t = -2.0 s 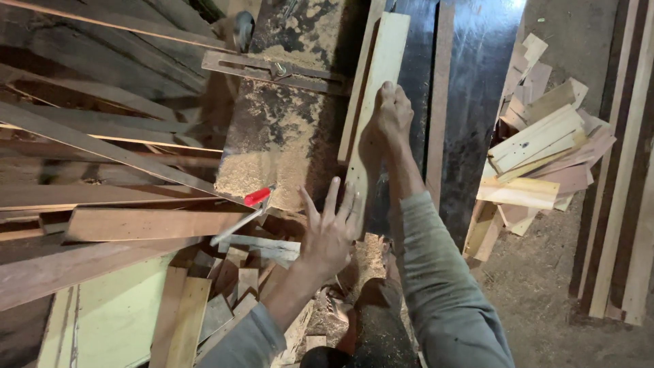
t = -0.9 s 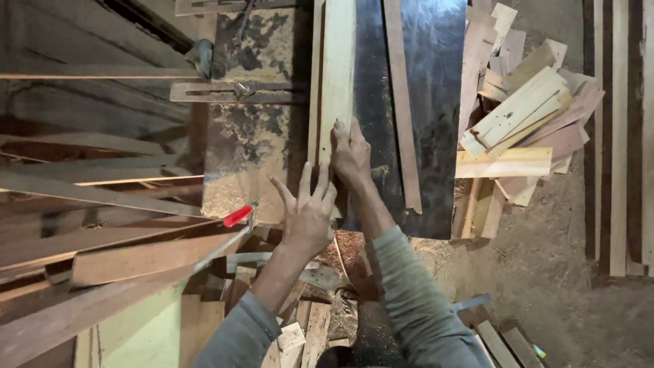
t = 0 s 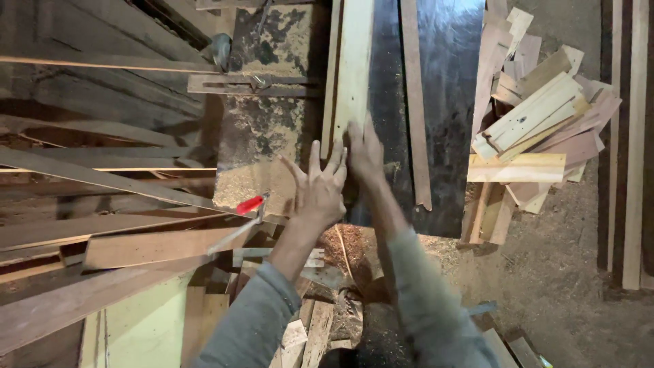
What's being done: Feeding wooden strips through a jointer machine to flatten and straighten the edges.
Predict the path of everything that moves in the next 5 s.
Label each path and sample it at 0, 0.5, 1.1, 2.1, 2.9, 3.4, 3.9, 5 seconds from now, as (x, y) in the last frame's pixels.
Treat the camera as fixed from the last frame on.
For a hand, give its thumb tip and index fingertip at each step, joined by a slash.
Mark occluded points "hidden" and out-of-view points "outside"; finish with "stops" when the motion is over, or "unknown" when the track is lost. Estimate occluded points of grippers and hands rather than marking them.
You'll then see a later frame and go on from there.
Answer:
pale thick wooden plank: (354, 66) (352, 69) (351, 73) (351, 58) (351, 52) (350, 47) (353, 43) (356, 32)
left hand: (336, 198)/(345, 158) (330, 188)/(347, 147) (324, 148)/(332, 119) (330, 90)/(327, 101) (319, 84)/(331, 98) (316, 86)/(324, 105) (325, 87)/(328, 99) (319, 93)/(329, 113)
right hand: (349, 114)/(360, 110) (357, 139)/(365, 129) (358, 125)/(364, 117) (358, 105)/(364, 98) (361, 86)/(358, 83) (366, 80)/(364, 74) (371, 71)/(368, 66) (370, 51)/(369, 49)

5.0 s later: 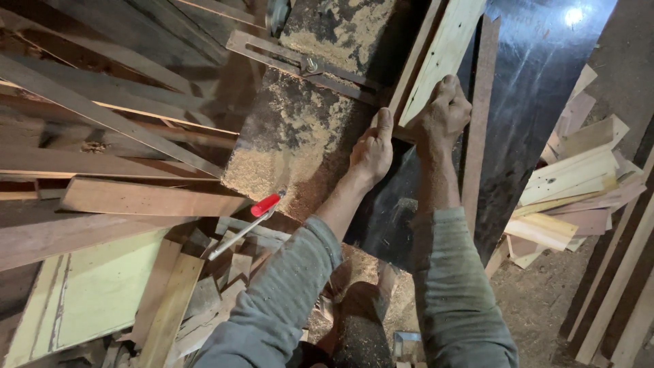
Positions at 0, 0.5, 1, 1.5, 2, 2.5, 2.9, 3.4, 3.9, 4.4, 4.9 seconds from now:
pale thick wooden plank: (445, 51) (448, 46) (452, 32) (454, 32) (457, 23) (462, 9) (466, 1) outside outside outside outside
left hand: (384, 110)/(379, 126) (388, 108)/(380, 111) (391, 108)/(380, 113) (398, 112)/(382, 117) (395, 112)/(380, 112) (394, 106)/(379, 112) (397, 109)/(378, 114) (401, 112)/(378, 111) (397, 108)/(380, 115) (401, 111)/(377, 112) (395, 132)/(380, 122)
right hand: (454, 80)/(449, 74) (460, 72)/(436, 73) (461, 57)/(440, 88) (438, 64)/(447, 67) (394, 88)/(449, 61) (408, 66)/(463, 49) (442, 39)/(465, 51) (420, 52)/(484, 24) (426, 38)/(477, 22) outside outside

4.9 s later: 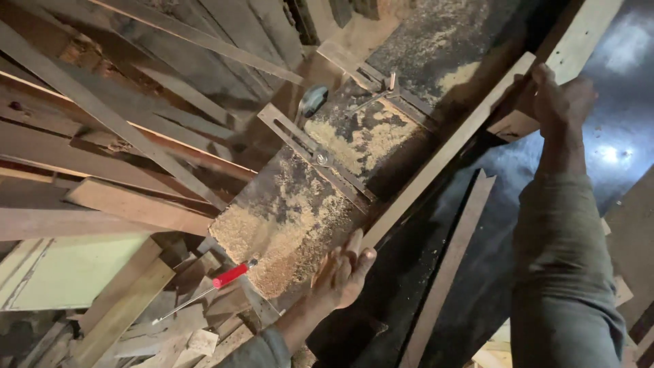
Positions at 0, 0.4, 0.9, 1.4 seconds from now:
pale thick wooden plank: (577, 43) (573, 133) outside outside
left hand: (368, 252)/(363, 230) (363, 249)/(359, 224) outside outside
right hand: (540, 73)/(554, 95) (536, 189)/(551, 215) outside outside

